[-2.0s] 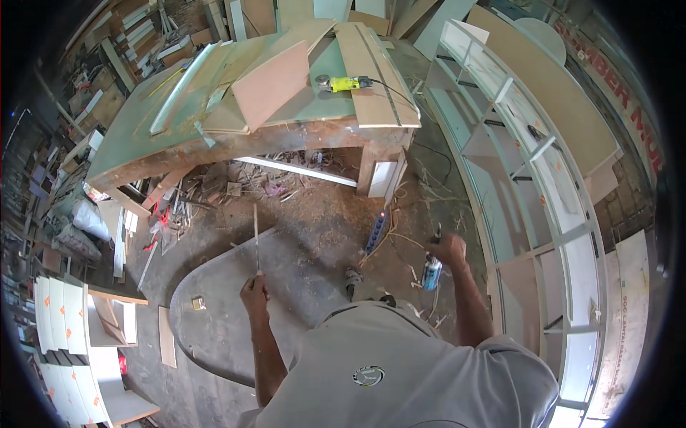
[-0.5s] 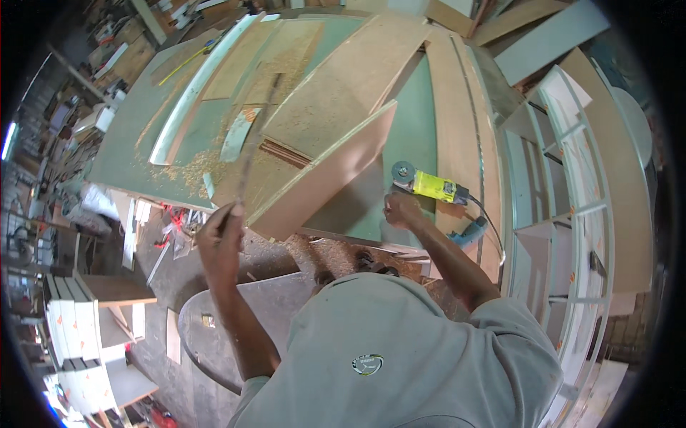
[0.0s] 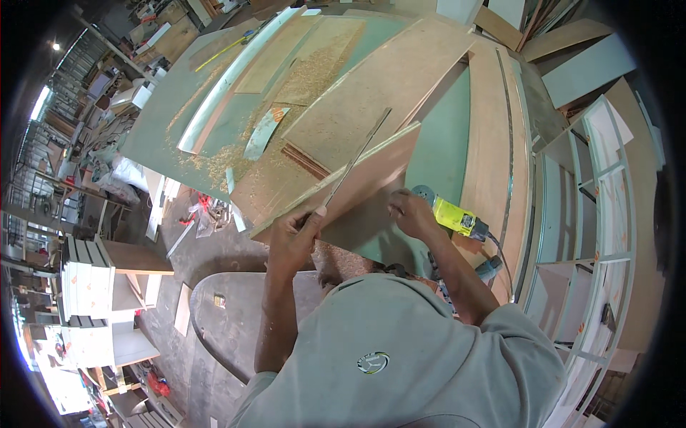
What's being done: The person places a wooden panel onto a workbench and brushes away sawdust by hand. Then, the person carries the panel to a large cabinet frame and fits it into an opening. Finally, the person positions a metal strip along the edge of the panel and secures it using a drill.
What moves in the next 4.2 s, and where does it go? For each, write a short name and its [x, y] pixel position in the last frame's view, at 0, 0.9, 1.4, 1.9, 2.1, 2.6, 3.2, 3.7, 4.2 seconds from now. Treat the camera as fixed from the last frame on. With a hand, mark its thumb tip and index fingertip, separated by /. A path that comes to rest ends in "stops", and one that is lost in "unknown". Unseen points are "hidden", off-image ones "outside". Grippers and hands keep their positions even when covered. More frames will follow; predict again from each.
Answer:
long metal strip: [332, 195] [341, 190] [342, 187] [348, 192] [348, 190] [345, 189] [336, 184] stops
rectangular wooden panel: [345, 189] [345, 189] [345, 189] [345, 189] [345, 189] [345, 189] [338, 202] [340, 204] [347, 197]
left hand: [323, 210]/[326, 218] [329, 201]/[333, 212] [328, 195]/[326, 218] [336, 198]/[323, 213] [337, 199]/[327, 212] [339, 202]/[328, 205] [337, 197]/[326, 179] [336, 196]/[328, 179] [335, 194]/[334, 178]
right hand: [393, 211]/[392, 207] [352, 179]/[343, 177] [361, 179]/[353, 176] [368, 182]/[357, 171] [370, 181]/[360, 173] [369, 179]/[364, 180] [365, 173]/[360, 179] [363, 173]/[360, 180] [412, 147]/[415, 144]

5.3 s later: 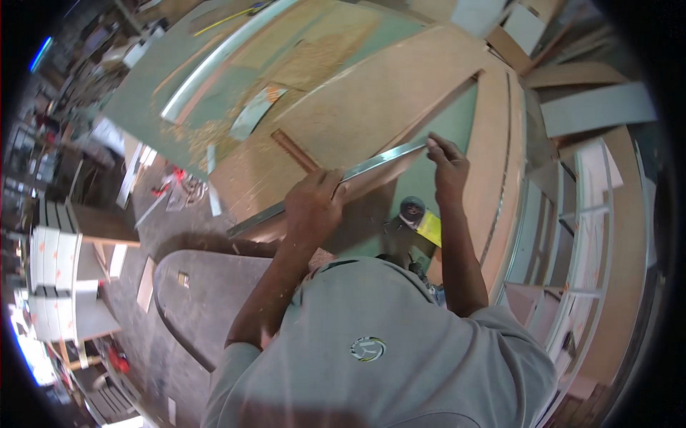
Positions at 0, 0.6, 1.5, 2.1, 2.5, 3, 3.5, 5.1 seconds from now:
long metal strip: [327, 184] [344, 179] [344, 179] [341, 186] [348, 184] [338, 183] [335, 174] [338, 167]
rectangular wooden panel: [338, 196] [351, 188] [348, 188] [335, 205] [345, 199] [334, 200] [334, 194] [332, 195]
left hand: [348, 189]/[346, 173] [371, 181]/[384, 156] [371, 178]/[389, 156] [391, 181]/[404, 157] [405, 180]/[411, 158] [392, 174]/[403, 153] [374, 172]/[387, 150] [386, 160]/[398, 149]
right hand: [432, 143]/[432, 136] [428, 151]/[425, 140] [423, 152]/[421, 144] [440, 155]/[438, 143] [449, 153]/[446, 142] [446, 147]/[448, 134] [442, 195]/[439, 190] [426, 246]/[429, 247]

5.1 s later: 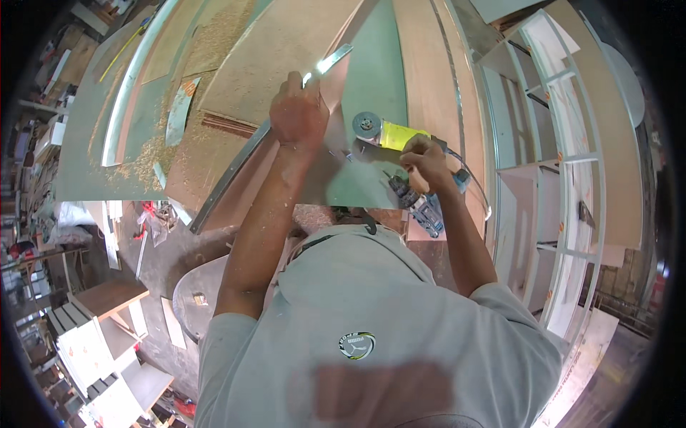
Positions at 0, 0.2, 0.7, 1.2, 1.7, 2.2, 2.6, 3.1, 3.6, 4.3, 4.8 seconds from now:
long metal strip: [270, 122] [270, 120] [274, 120] [274, 120] [271, 119] [274, 126] [278, 129] [289, 139] [297, 144] stops
blue cordless drill: [422, 208] [422, 208] [422, 208] [422, 208] [423, 208] [423, 211] [458, 165] [483, 86] [413, 33] [392, 28] [389, 32]
rectangular wooden panel: [274, 152] [273, 150] [276, 152] [277, 150] [276, 146] [281, 149] [283, 151] [289, 153] [297, 150] stops
left hand: [316, 92]/[322, 76] [313, 88]/[315, 72] [319, 86]/[322, 71] [321, 87]/[323, 71] [314, 87]/[317, 71] [316, 93]/[323, 74] [323, 99]/[325, 75] [335, 107]/[338, 79] [345, 104]/[341, 88] [348, 109]/[345, 89] [346, 114]/[346, 87]
right hand: [399, 160]/[403, 161] [401, 160]/[396, 154] [380, 158]/[377, 154] [384, 163]/[380, 158] [449, 207]/[430, 189] [442, 218]/[427, 194] [451, 202]/[445, 153] [483, 111]/[462, 91] [461, 74]/[457, 61] [453, 68]/[445, 57] [452, 71]/[443, 58]

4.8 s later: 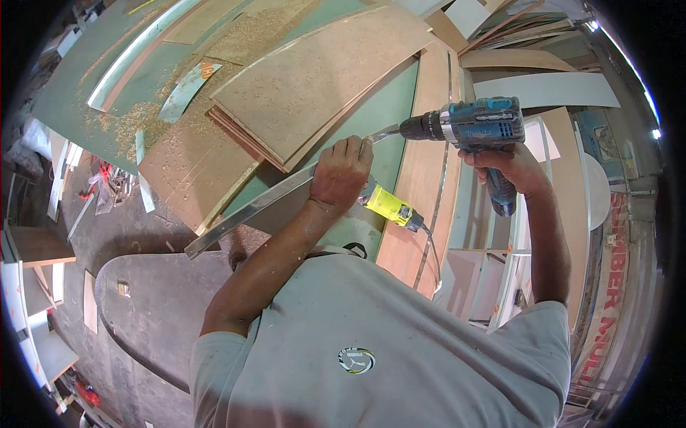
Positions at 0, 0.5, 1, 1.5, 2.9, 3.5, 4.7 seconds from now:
blue cordless drill: [477, 126] [475, 122] [462, 103] [460, 99] [458, 105] [458, 102] [451, 100]
right hand: [473, 162]/[467, 148] [471, 158]/[468, 148] [468, 140]/[473, 141] [467, 139]/[468, 138] [461, 148]/[458, 135] [469, 143]/[464, 134] [462, 143]/[457, 130]

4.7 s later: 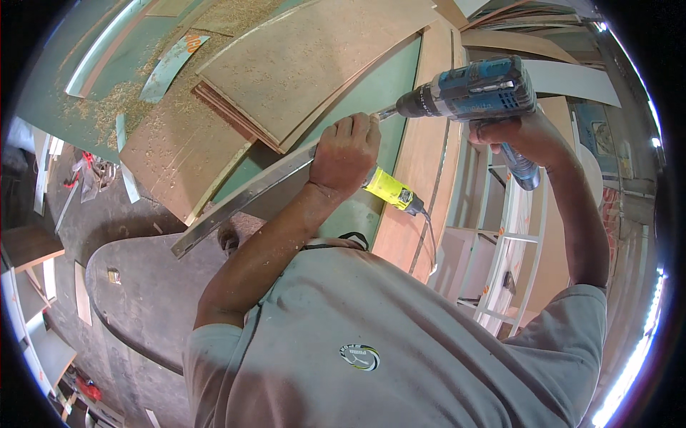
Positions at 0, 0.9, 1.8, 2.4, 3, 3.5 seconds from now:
long metal strip: [287, 168] [278, 162] [265, 164] [272, 140] [269, 134] [290, 162]
blue cordless drill: [479, 94] [477, 96] [523, 129] [387, 232] [390, 238] [390, 238]
rectangular wooden panel: [285, 163] [279, 167] [270, 179] [273, 160] [271, 156] [292, 184]
left hand: [364, 138]/[371, 117] [360, 136]/[368, 111] [203, 216]/[201, 198] [185, 207]/[193, 192] [181, 202]/[188, 184] [222, 211]/[228, 198]
right hand: [480, 137]/[474, 122] [477, 131]/[471, 110] [505, 150]/[498, 131] [383, 234]/[377, 231] [369, 200]/[378, 198] [358, 216]/[366, 194]

